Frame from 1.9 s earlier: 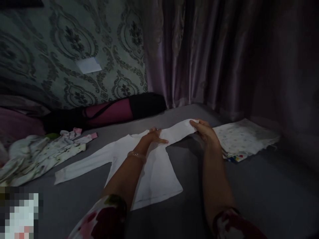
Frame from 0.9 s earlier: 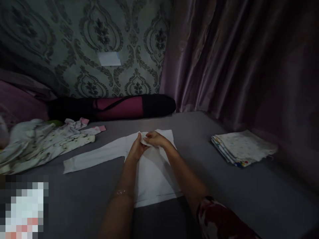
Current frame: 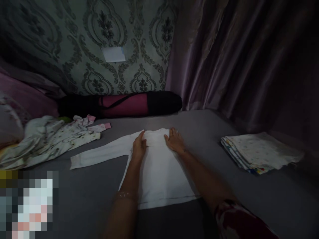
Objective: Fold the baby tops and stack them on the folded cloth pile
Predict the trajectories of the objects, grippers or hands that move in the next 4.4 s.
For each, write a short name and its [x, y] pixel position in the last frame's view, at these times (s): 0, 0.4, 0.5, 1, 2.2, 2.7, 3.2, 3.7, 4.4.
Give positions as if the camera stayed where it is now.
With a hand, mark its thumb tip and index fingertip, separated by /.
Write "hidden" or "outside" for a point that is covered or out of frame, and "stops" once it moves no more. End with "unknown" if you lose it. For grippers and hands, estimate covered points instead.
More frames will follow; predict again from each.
white long-sleeved baby top: [159, 165] [158, 164] [158, 164] [155, 164] hidden [154, 167] [152, 166] stops
left hand: [146, 140]/[145, 133] [145, 142]/[146, 138] [144, 141]/[145, 138] [141, 143]/[141, 141] unknown
right hand: [166, 135]/[171, 129] [166, 134]/[171, 128] [166, 135]/[171, 129] [160, 137]/[164, 130] [138, 144]/[142, 137] [136, 144]/[138, 136] [131, 143]/[131, 138] [122, 147]/[127, 137] [134, 135]/[133, 132]

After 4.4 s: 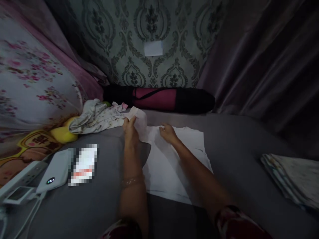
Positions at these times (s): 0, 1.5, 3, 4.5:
left hand: [136, 116]/[135, 116] [160, 137]/[158, 128] unknown
right hand: [160, 128]/[159, 125] [192, 136]/[190, 132] [176, 131]/[171, 128] [191, 135]/[190, 127]

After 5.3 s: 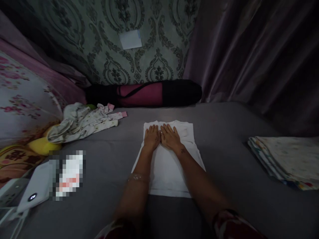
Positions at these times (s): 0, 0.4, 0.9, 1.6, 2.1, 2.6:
right hand: [162, 134]/[161, 126] [163, 133]/[163, 126] [167, 131]/[173, 124] [173, 129]/[180, 124] [172, 127]/[175, 122] [180, 127]/[186, 123]

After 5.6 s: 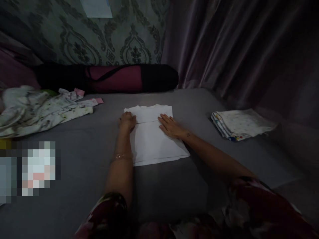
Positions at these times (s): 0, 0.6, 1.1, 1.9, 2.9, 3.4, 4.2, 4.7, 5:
white long-sleeved baby top: [151, 133] [151, 133] [153, 135] [153, 133] [158, 152] [155, 132] [153, 128] stops
left hand: [134, 117]/[133, 115] [135, 121]/[127, 113] [123, 151]/[119, 140] [113, 166]/[121, 147] [112, 192]/[124, 176] [124, 130]/[126, 131] [126, 121]/[125, 123] [123, 121]/[120, 122] [149, 126]/[149, 120]
right hand: [160, 126]/[158, 118] [186, 165]/[177, 155] [188, 158]/[180, 155] [188, 147]/[181, 144] [209, 169]/[198, 165] [183, 121]/[180, 121] [177, 117]/[176, 116] [177, 116]/[177, 117] [154, 123]/[152, 117]

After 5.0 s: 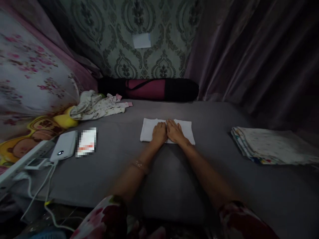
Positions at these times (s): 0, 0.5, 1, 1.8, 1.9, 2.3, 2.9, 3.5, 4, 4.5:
right hand: [169, 127]/[168, 122] [172, 130]/[171, 124] [194, 143]/[195, 145] [193, 144]/[195, 146] [194, 145]/[195, 146] [174, 128]/[174, 122] [167, 129]/[167, 123] [172, 127]/[174, 122] [179, 126]/[183, 121] [180, 126]/[183, 123]

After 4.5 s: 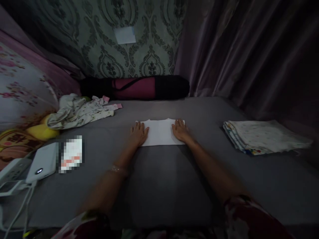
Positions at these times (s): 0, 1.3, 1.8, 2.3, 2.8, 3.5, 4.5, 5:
left hand: [147, 128]/[142, 124] [160, 132]/[157, 126] [158, 128]/[156, 123] [154, 127]/[149, 122] [149, 128]/[143, 123] [145, 131]/[143, 127] [146, 124]/[145, 123] [143, 121]/[143, 119]
right hand: [173, 125]/[177, 121] [162, 131]/[163, 124] [159, 128]/[159, 122] [164, 126]/[168, 120] [170, 127]/[174, 121] [173, 131]/[175, 125] [176, 122]/[173, 121] [180, 119]/[178, 118]

